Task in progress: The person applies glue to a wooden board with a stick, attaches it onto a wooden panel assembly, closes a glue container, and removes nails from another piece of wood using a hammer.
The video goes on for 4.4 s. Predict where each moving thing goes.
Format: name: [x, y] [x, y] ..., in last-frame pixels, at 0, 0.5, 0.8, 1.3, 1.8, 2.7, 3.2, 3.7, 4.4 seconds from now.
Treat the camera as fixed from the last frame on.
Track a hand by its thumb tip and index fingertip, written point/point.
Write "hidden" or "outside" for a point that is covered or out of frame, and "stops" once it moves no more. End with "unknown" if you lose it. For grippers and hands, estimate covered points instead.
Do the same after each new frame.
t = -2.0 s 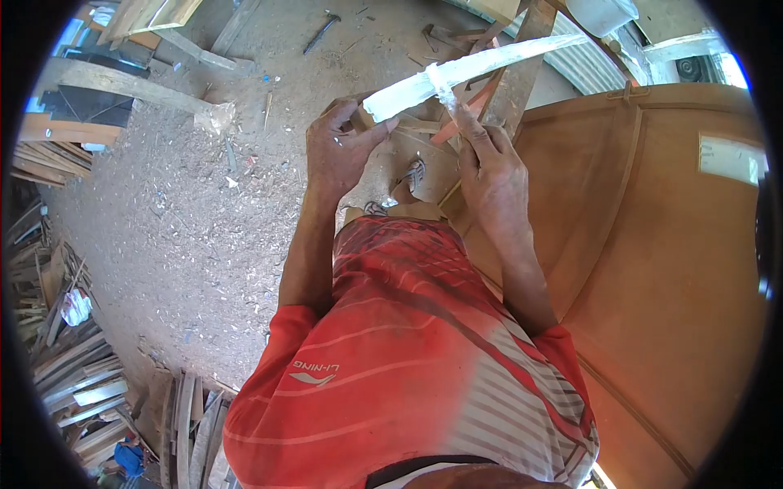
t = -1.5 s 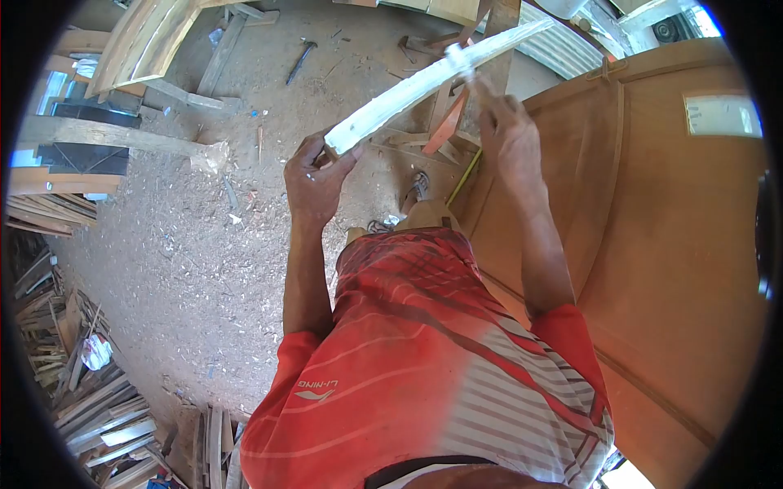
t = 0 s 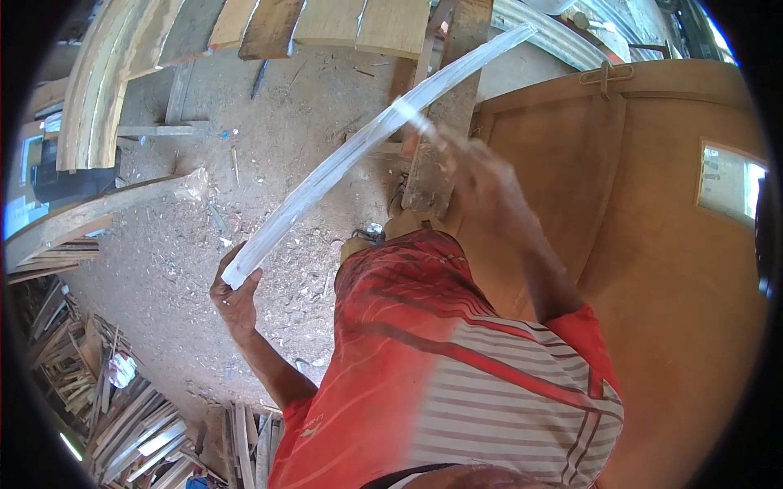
light wooden board: [361, 144] [367, 135] [369, 134] [374, 130] [369, 134] [365, 139] [330, 169] [309, 191] [296, 212]
wooden glue stick: [427, 128] [498, 68] [448, 109] [550, 34] [534, 41] [445, 87] [286, 246] [396, 139] [345, 214]
left hand: [259, 271]/[238, 248] [252, 271]/[231, 249] [250, 269]/[231, 248] [240, 274]/[224, 251] [248, 265]/[229, 243] [254, 267]/[233, 242] [258, 271]/[241, 247] [250, 273]/[234, 249] [247, 279]/[230, 256]
right hand: [455, 164]/[441, 134] [513, 104]/[509, 77] [477, 140]/[465, 112] [557, 56]/[554, 38] [549, 58]/[544, 43] [470, 122]/[459, 89] [328, 270]/[309, 246] [408, 177]/[404, 143] [372, 252]/[353, 225]

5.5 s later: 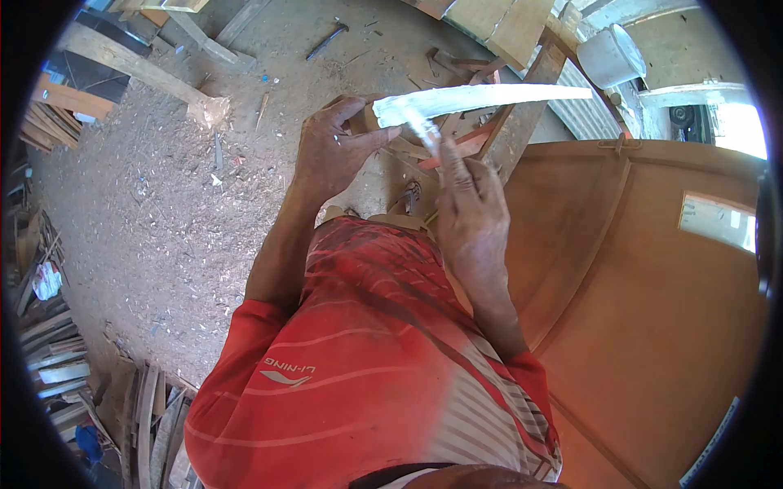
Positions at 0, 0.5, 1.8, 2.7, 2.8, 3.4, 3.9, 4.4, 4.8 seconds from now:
light wooden board: [477, 97] [488, 100] [494, 109] [469, 125] [467, 126] [479, 113] [473, 113] stops
wooden glue stick: [431, 137] [465, 121] [437, 139] [492, 154] [471, 160] [598, 136] [593, 117] [595, 112] [593, 107]
left hand: [391, 134]/[382, 106] [394, 136]/[384, 108] [405, 151]/[401, 119] [376, 157]/[403, 123] [376, 159]/[402, 123] [353, 162]/[355, 133] [347, 157]/[342, 125] [345, 151]/[340, 122] [346, 147]/[339, 118]
right hand: [450, 185]/[448, 141] [467, 173]/[472, 129] [433, 170]/[443, 146] [520, 173]/[511, 161] [502, 180]/[491, 166] [597, 152]/[595, 138] [593, 128]/[595, 118] [596, 126]/[597, 116] [590, 118]/[594, 109]

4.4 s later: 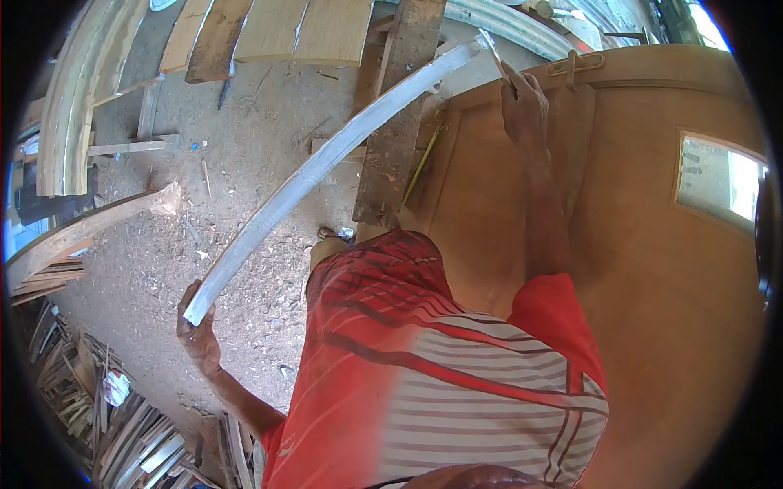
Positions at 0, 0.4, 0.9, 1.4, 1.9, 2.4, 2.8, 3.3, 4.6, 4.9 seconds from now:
wooden glue stick: [498, 61] [492, 53] [469, 91] [488, 67] [472, 82] [471, 78] [491, 57] [467, 69] [505, 55] [479, 63]
right hand: [505, 83]/[504, 65] [492, 74]/[495, 56] [468, 122]/[471, 101] [496, 95]/[496, 76] [480, 113]/[479, 90] [484, 103]/[476, 79] [503, 83]/[498, 61] [489, 92]/[479, 71] [515, 78]/[509, 57] [499, 79]/[492, 57]

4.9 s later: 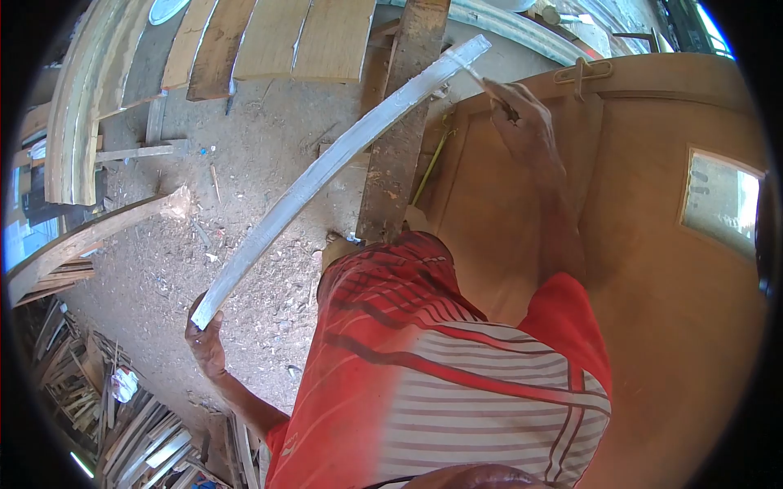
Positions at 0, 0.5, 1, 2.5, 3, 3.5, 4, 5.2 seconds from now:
light wooden board: [325, 166] [334, 155] [322, 181] [369, 71] [414, 14] outside outside [412, 5]
wooden glue stick: [480, 81] [490, 51] [493, 53] hidden [561, 89] [567, 107] [541, 107] outside
left hand: [217, 315]/[203, 298] [222, 317]/[214, 305] [232, 316]/[231, 303] [322, 288]/[326, 229] [364, 166]/[359, 126] [403, 91]/[394, 65] [414, 77]/[410, 64] [395, 78]/[383, 69]
right hand: [500, 98]/[494, 74] [473, 55]/[469, 53] [471, 57]/[470, 63] outside [531, 92]/[528, 86] [543, 119]/[539, 115] [521, 114]/[518, 112] outside

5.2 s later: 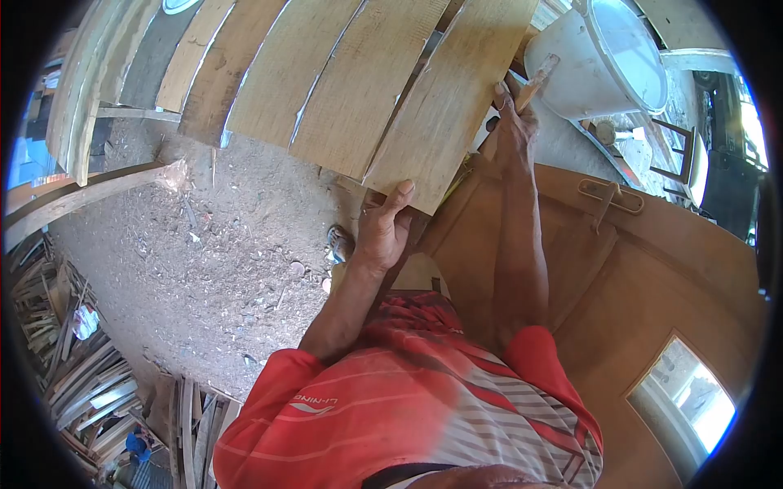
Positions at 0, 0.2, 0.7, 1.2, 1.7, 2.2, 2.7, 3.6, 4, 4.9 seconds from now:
light wooden board: [455, 92] [454, 94] [455, 83] [448, 88] [447, 93] [447, 95] [445, 98] [460, 70] [463, 62] [463, 62]
wooden glue stick: [530, 88] [530, 89] [526, 74] [522, 78] [522, 81] [521, 81] [522, 81] [513, 75] [672, 160] [677, 129]
round white lid: [181, 4] [181, 4] [181, 4] [181, 4] [181, 4] [181, 4] [181, 4] [181, 4] [181, 4] outside
left hand: [404, 189]/[396, 162] [407, 190]/[402, 165] [407, 189]/[397, 160] [407, 190]/[398, 164] [405, 190]/[397, 164] [401, 185]/[396, 164] [398, 188]/[392, 163] [397, 190]/[397, 170] [346, 270]/[345, 250] [188, 5]/[171, 3]
right hand: [501, 85]/[503, 78] [497, 85]/[500, 77] [492, 80]/[495, 67] [490, 80]/[496, 70] [491, 78]/[495, 70] [491, 78]/[494, 68] [486, 80]/[494, 72] [495, 86]/[492, 85] [654, 148]/[657, 138] [666, 102]/[661, 106]

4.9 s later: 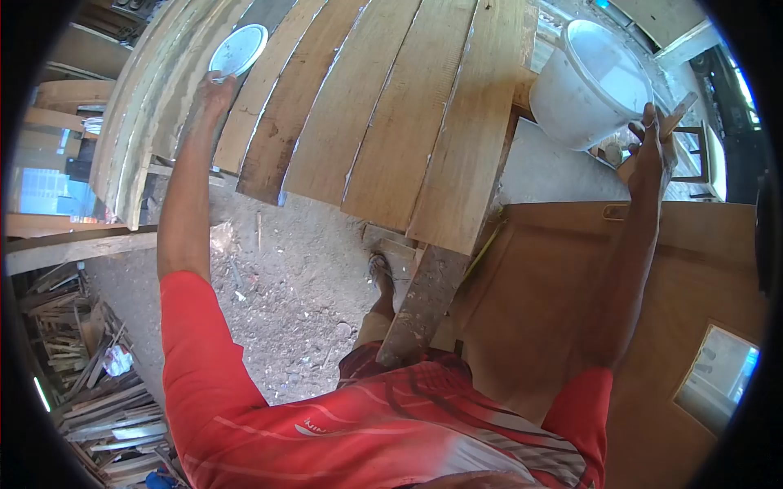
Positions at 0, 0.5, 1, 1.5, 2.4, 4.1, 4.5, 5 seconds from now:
wooden glue stick: [667, 126] [657, 134] [652, 136] [648, 136] [644, 150] [709, 228] [692, 429] [278, 283]
round white lid: [239, 51] [240, 50] [249, 57] [239, 60] [600, 69] [658, 151] [402, 416] [231, 328]
white plastic glue bucket: [587, 88] [587, 88] [587, 88] [587, 88] [587, 88] [645, 166] [421, 359] [265, 315]
left hand: [234, 76]/[217, 72] [220, 70]/[212, 77] [218, 68]/[215, 75] [211, 74]/[210, 81] [575, 24]/[570, 32] [665, 29]/[659, 53] unknown
right hand: [649, 105]/[650, 110] [643, 108]/[641, 114] [644, 113]/[636, 120] [644, 107]/[637, 117] [654, 128]/[642, 118] [740, 181]/[729, 179] [646, 441]/[668, 351] [272, 298]/[282, 295]

